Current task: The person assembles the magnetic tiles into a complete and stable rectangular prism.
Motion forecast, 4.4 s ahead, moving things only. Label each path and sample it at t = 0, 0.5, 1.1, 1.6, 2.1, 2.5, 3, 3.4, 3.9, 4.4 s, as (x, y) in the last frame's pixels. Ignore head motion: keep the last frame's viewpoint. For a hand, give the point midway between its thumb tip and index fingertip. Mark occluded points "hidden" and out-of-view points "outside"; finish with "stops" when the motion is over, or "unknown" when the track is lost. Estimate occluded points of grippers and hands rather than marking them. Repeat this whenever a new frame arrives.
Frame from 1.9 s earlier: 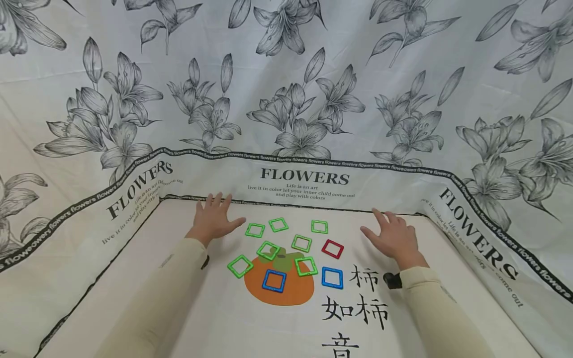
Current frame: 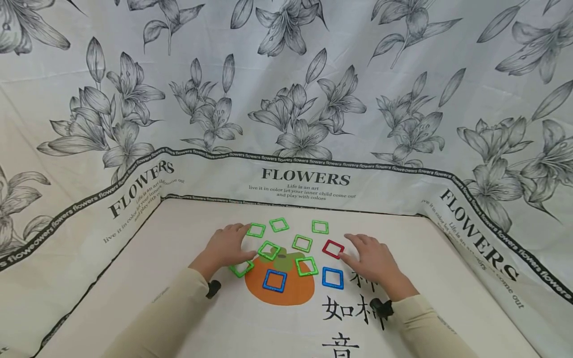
blue square magnetic tile: (333, 277) (333, 277) (333, 277) (333, 277) (333, 277) (333, 277) (333, 281) (328, 286) (321, 288) (313, 287)
left hand: (263, 238) (267, 250) (275, 262) (281, 271) (286, 281) (288, 282) (289, 282) (290, 283) (293, 284) (295, 285)
right hand: (352, 244) (345, 253) (340, 266) (337, 271) (336, 275) (336, 275) (337, 280) (332, 285) (324, 287) (317, 286)

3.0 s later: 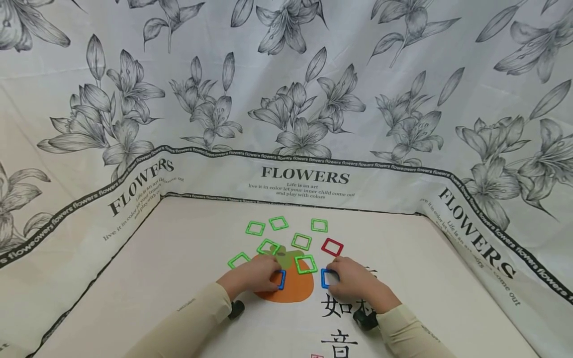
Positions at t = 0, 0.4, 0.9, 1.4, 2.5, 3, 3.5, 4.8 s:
blue square magnetic tile: (332, 278) (327, 284) (320, 286) (313, 285) (304, 283) stops
left hand: (288, 280) (289, 281) (292, 282) (295, 282) (295, 281) (294, 282) (294, 281) (259, 263)
right hand: (336, 277) (331, 282) (324, 284) (317, 284) (308, 281) stops

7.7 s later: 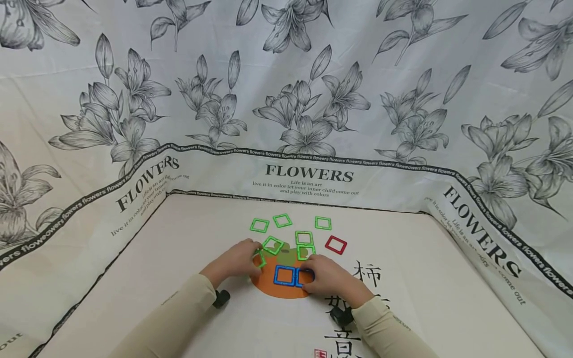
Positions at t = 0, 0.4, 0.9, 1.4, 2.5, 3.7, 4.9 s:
green square magnetic tile: (257, 260) (263, 259) (267, 261) (270, 261) stops
left hand: (270, 260) (277, 261) (279, 262) (282, 264) stops
right hand: (310, 278) (310, 278) (310, 278) (310, 278) (310, 277) (311, 258) (311, 256)

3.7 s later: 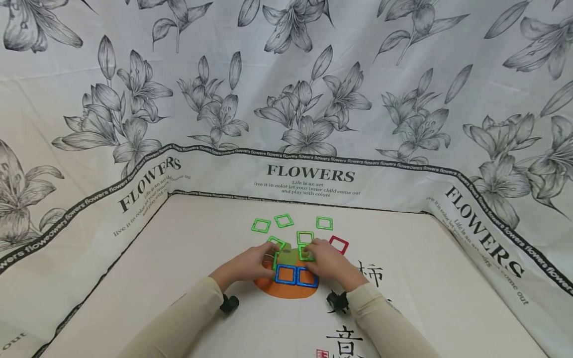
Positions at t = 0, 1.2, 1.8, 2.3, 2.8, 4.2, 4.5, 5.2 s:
green square magnetic tile: (308, 254) (308, 254) (308, 253) (310, 254) (314, 254) (305, 261) (303, 264) (293, 274)
right hand: (312, 259) (313, 256) (313, 257) (316, 256) (320, 252) (310, 254) (308, 259) (299, 269)

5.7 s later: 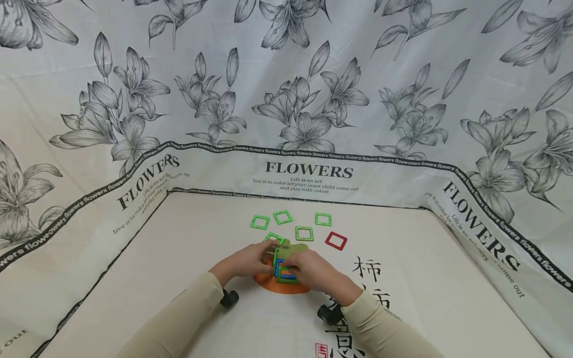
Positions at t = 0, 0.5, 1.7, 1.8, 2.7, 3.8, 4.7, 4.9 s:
right hand: (294, 269) (292, 267) (290, 265) (290, 265) (291, 265) (320, 249) (339, 242) (340, 241)

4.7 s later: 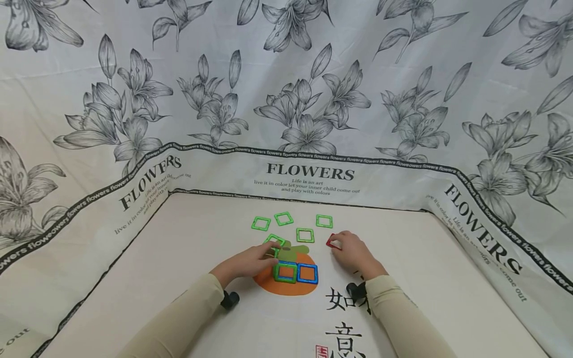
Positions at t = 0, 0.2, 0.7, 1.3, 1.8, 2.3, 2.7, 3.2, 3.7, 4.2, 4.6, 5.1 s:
red square magnetic tile with green back: (336, 242) (335, 241) (336, 242) (334, 241) (331, 246) (326, 248) (322, 248) (321, 252) (317, 258) (316, 264) (313, 271) (311, 277)
right hand: (340, 244) (341, 243) (344, 241) (343, 246) (345, 245) (337, 244) (332, 244) (329, 247) (325, 252) (323, 258) (320, 264) (319, 270)

